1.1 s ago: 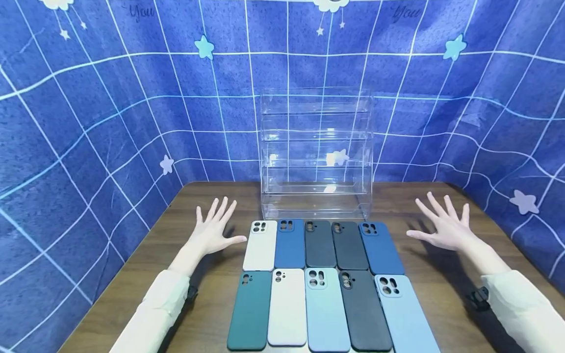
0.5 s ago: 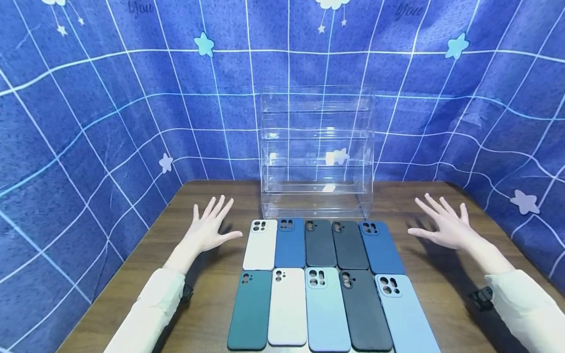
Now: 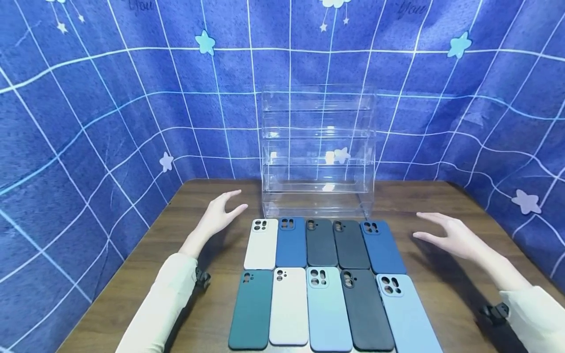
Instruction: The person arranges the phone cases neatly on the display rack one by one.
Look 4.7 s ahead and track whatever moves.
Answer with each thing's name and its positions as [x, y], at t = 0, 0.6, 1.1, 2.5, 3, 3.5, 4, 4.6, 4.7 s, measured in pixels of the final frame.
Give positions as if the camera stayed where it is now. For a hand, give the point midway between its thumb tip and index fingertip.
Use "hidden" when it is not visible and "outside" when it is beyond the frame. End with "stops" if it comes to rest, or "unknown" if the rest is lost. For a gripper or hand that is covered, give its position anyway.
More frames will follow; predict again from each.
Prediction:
light blue phone case: [409, 315] [409, 315] [409, 315] [418, 318] [418, 317] [417, 308] [420, 302] [411, 277] [409, 269]
left hand: [238, 198] [246, 188] [256, 185] [258, 188] [257, 189] [258, 188] [259, 179] stops
right hand: [410, 225] [395, 255] [395, 272] [408, 286] [412, 292] [409, 270] [410, 261] [412, 244] [411, 237]

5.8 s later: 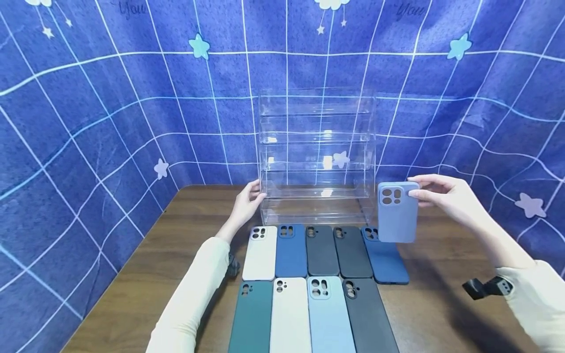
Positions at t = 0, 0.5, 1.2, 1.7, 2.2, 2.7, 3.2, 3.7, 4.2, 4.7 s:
light blue phone case: [397, 212] [392, 191] [383, 158] [378, 133] [376, 110] [363, 94] [354, 76] [352, 69] [344, 64] [338, 80]
right hand: [405, 186] [406, 163] [399, 129] [395, 104] [391, 82] [376, 67] [372, 50] [368, 45] [357, 41] [352, 57]

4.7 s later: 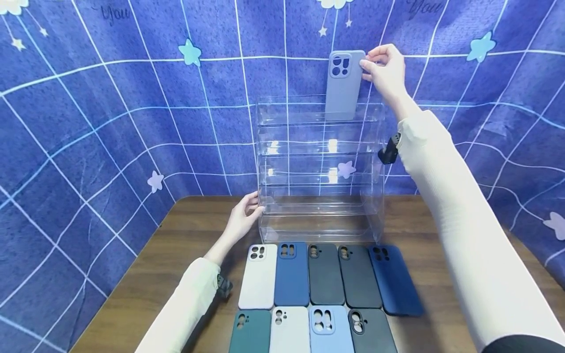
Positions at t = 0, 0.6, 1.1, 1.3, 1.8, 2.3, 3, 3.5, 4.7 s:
right hand: [359, 59] [341, 81] [340, 81] [339, 83] [356, 80] [363, 92] [370, 128] [368, 164] [372, 243]

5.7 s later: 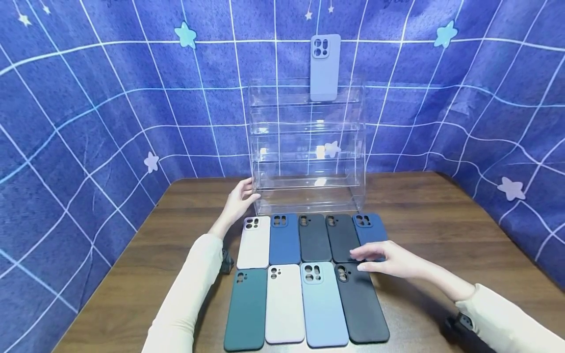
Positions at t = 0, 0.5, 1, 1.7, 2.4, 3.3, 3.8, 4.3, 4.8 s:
black phone case: [362, 302] [362, 302] [362, 302] [364, 310] [366, 310] [366, 294] [367, 288] [367, 287] [366, 284]
right hand: [350, 259] [353, 267] [353, 272] [355, 280] [361, 285] [356, 260] [361, 253] [359, 250] [360, 248]

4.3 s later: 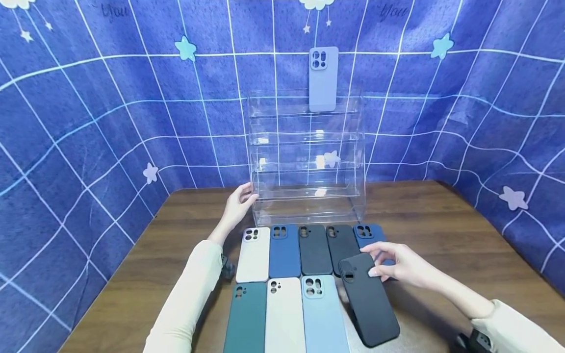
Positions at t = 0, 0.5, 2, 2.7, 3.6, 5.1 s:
black phone case: [369, 299] [368, 295] [349, 240] [343, 222] [320, 142] [286, 71]
left hand: [249, 188] [249, 189] [249, 172] stops
right hand: [360, 261] [361, 259] [350, 210] [346, 192] [327, 112] [295, 48]

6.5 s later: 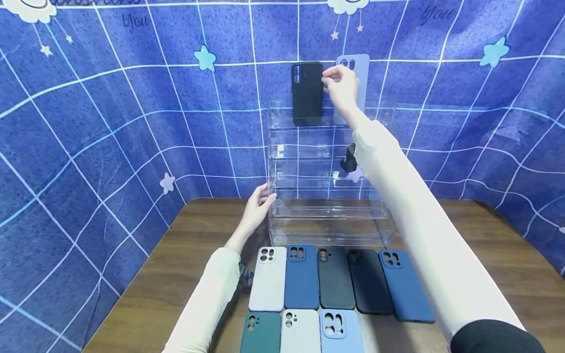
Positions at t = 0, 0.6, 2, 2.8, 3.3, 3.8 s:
right hand: [317, 76] [312, 91] [360, 144] [366, 197] [349, 236] [342, 269]

